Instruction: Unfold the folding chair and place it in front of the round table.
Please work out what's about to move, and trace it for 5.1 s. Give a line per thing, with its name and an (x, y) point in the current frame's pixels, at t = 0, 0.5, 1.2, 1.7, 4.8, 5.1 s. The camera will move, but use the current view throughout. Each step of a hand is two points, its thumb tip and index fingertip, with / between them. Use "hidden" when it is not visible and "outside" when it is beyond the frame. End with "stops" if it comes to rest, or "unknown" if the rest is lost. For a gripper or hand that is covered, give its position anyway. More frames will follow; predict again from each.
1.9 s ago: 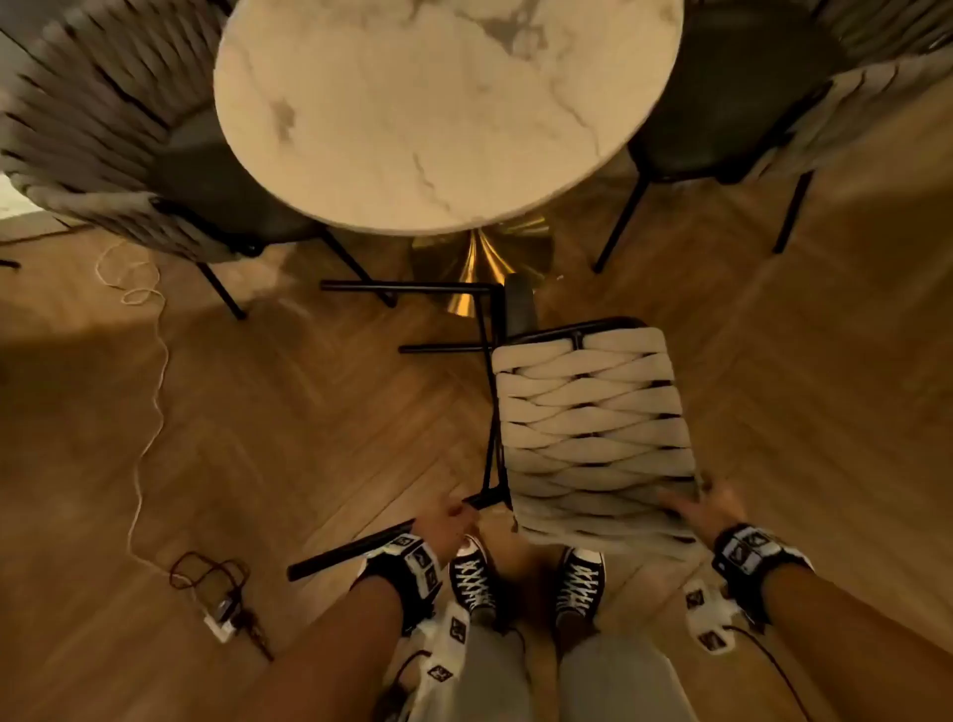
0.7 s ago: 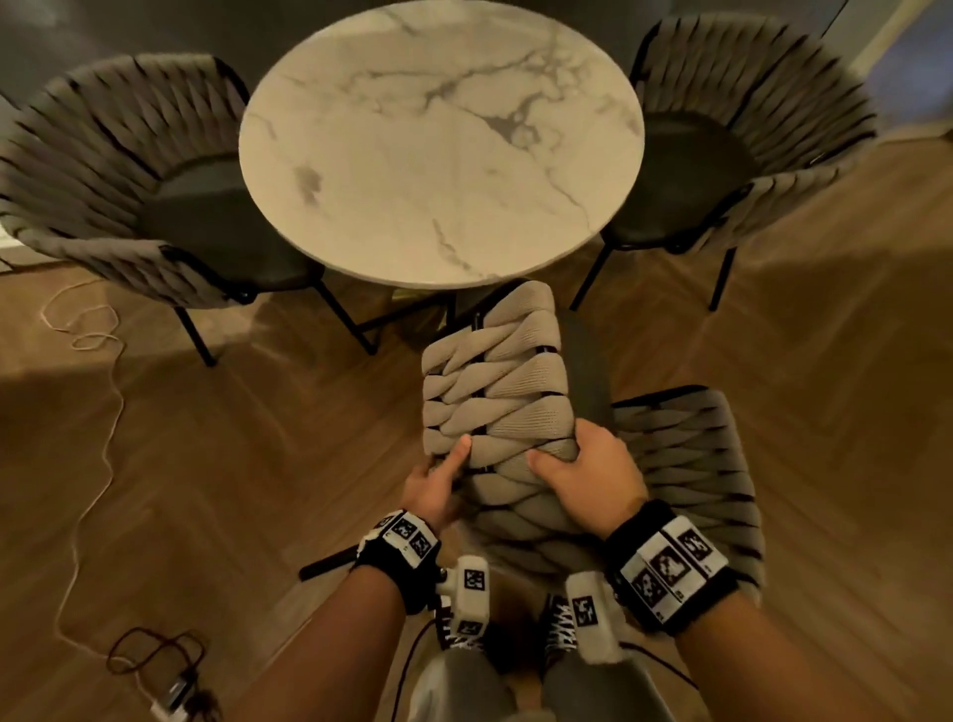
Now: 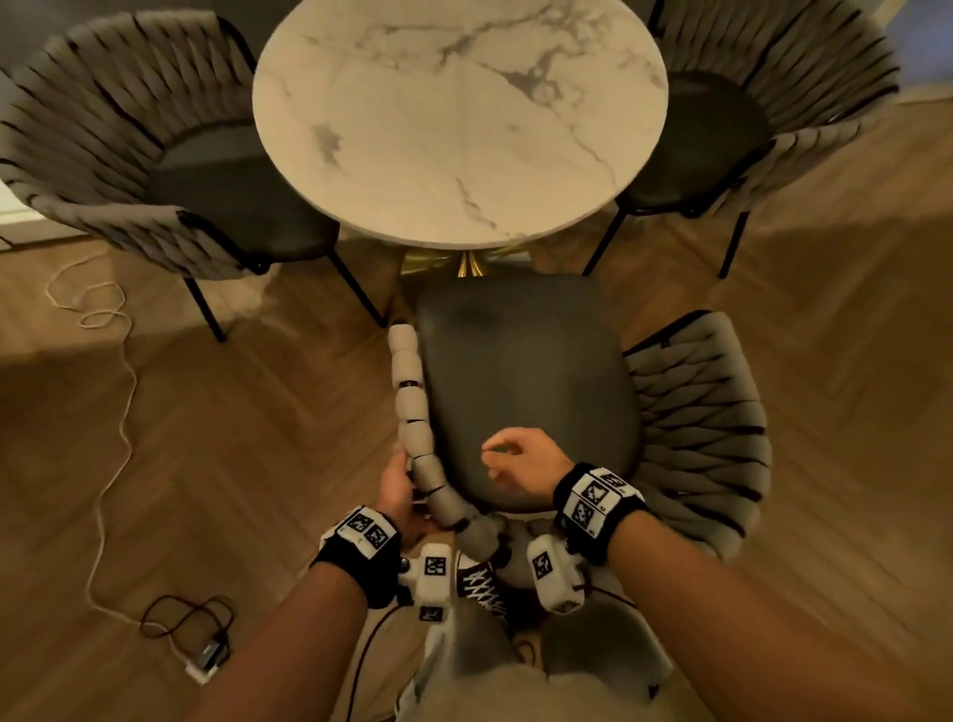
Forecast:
gray woven chair with dark seat: (554, 424) (494, 440) (495, 428) (495, 367) hidden (489, 359)
left hand: (403, 445)/(441, 473) (368, 473)/(355, 474) (389, 501)/(384, 516) (388, 414)/(396, 424) unknown
right hand: (482, 459)/(484, 459) (628, 480)/(620, 473) (635, 495)/(651, 520) (623, 409)/(636, 435) unknown

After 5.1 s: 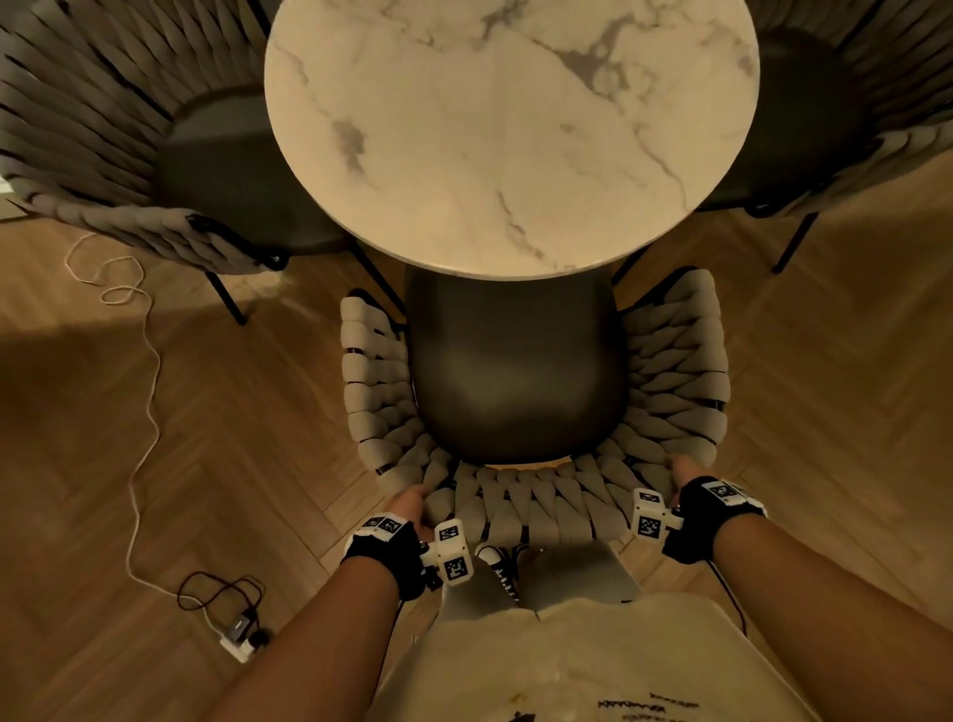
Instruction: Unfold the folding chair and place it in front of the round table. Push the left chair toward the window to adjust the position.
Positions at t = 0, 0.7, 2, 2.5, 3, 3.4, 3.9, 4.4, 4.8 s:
gray woven chair with dark seat: (524, 399) (571, 386) stops
gray woven chair with dark seat: (182, 149) (182, 149) (168, 139) (159, 123) (166, 137) (173, 148) (176, 147) (181, 155) (183, 156)
left hand: (439, 488)/(448, 492) (255, 343)/(260, 349) (131, 240)/(139, 232) (124, 221)/(124, 222) (118, 229)/(121, 230) (119, 247)/(119, 246) (119, 243)/(120, 240) (121, 254)/(123, 251) (118, 252)/(118, 245)

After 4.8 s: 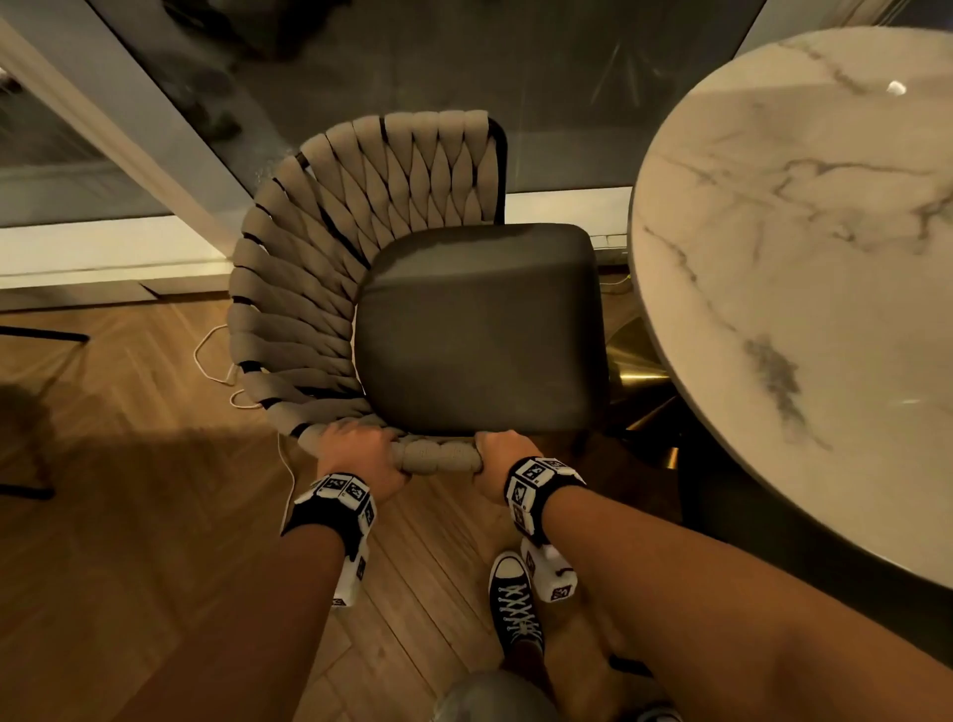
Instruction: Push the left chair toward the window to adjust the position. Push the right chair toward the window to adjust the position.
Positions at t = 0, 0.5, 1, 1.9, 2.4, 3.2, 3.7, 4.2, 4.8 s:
gray woven chair with dark seat: (421, 302) (431, 322) stops

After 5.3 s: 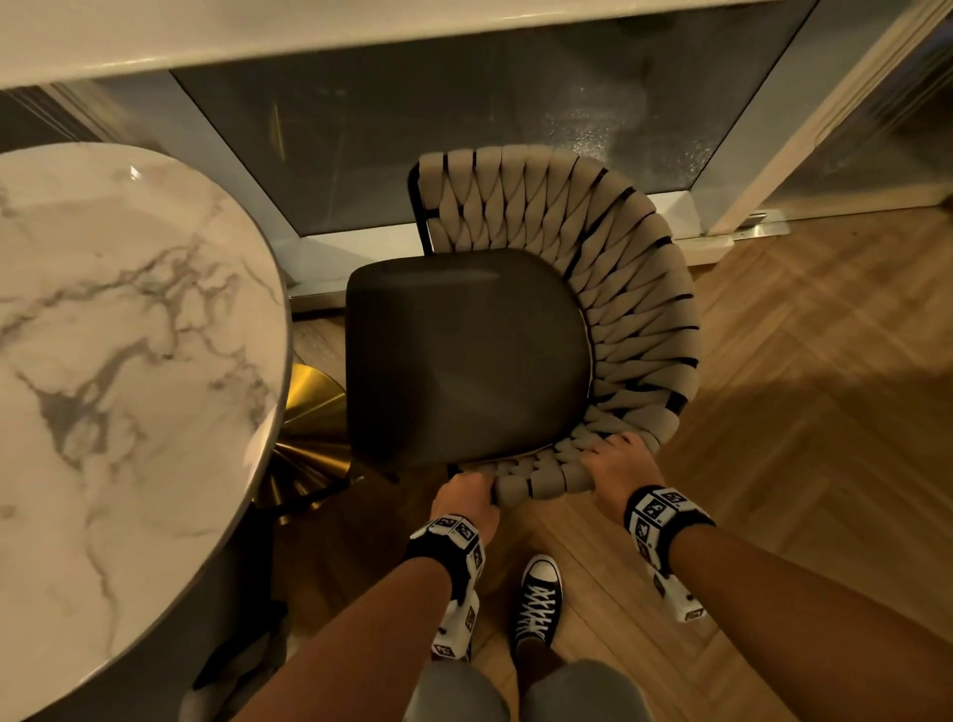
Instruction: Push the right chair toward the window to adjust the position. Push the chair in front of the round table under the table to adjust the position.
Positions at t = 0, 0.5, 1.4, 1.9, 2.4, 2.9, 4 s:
gray woven chair with dark seat: (179, 648) (179, 648) (179, 648) (179, 648) (179, 648) (118, 720) (181, 697)
left hand: (483, 500)/(497, 494) (488, 499)/(498, 495) (491, 521)/(496, 520) (371, 642)/(373, 638) outside outside outside
right hand: (593, 475)/(579, 458) (596, 474)/(585, 460) (597, 491)/(585, 486) (466, 600)/(466, 587) outside outside outside

